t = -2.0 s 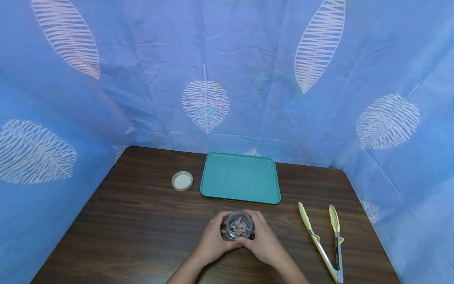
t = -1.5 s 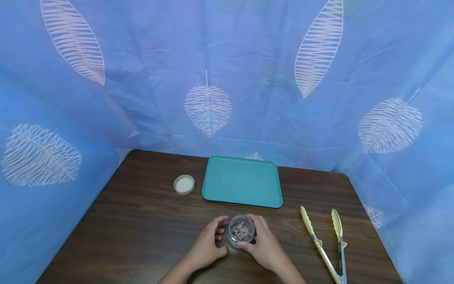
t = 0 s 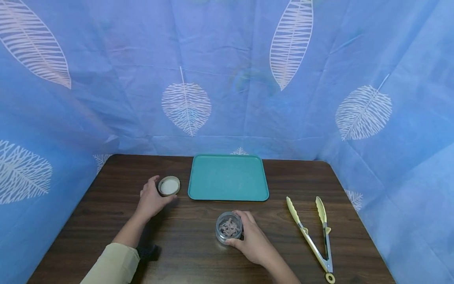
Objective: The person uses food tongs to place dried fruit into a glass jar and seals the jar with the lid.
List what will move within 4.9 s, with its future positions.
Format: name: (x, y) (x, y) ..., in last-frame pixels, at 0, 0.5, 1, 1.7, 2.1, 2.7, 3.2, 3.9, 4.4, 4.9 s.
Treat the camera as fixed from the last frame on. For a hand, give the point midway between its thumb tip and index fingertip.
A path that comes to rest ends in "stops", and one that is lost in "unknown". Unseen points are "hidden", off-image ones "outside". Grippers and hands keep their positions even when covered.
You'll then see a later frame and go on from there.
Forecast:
glass jar of dried fruit: (228, 228) (228, 227) (229, 227) (228, 229) (228, 228) (228, 230) (227, 230) (226, 237) stops
round cream jar lid: (169, 186) (171, 185) (169, 186) (169, 193) (173, 201) (172, 216) (176, 226) (193, 237) (201, 237) (196, 231)
left hand: (172, 186) (175, 184) (174, 186) (174, 192) (178, 200) (177, 215) (181, 227) (199, 235) (206, 233) (201, 231)
right hand: (234, 226) (234, 226) (234, 226) (234, 226) (234, 227) (233, 228) (231, 231) (230, 238) (229, 241) (230, 236)

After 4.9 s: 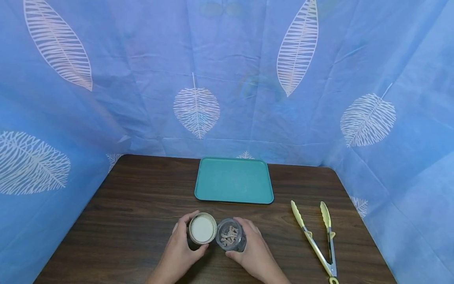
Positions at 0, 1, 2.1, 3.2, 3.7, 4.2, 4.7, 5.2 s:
glass jar of dried fruit: (231, 236) (230, 241) (229, 245) (233, 247) (231, 249) (234, 251) (234, 253) (230, 244)
round cream jar lid: (203, 228) (213, 237) (214, 242) (216, 243) (214, 244) (218, 249) (218, 250) (223, 238)
left hand: (207, 228) (221, 234) (222, 240) (215, 234) (226, 240) (230, 249) (226, 248) (228, 242)
right hand: (235, 236) (228, 240) (226, 244) (227, 245) (224, 246) (228, 248) (230, 249) (232, 238)

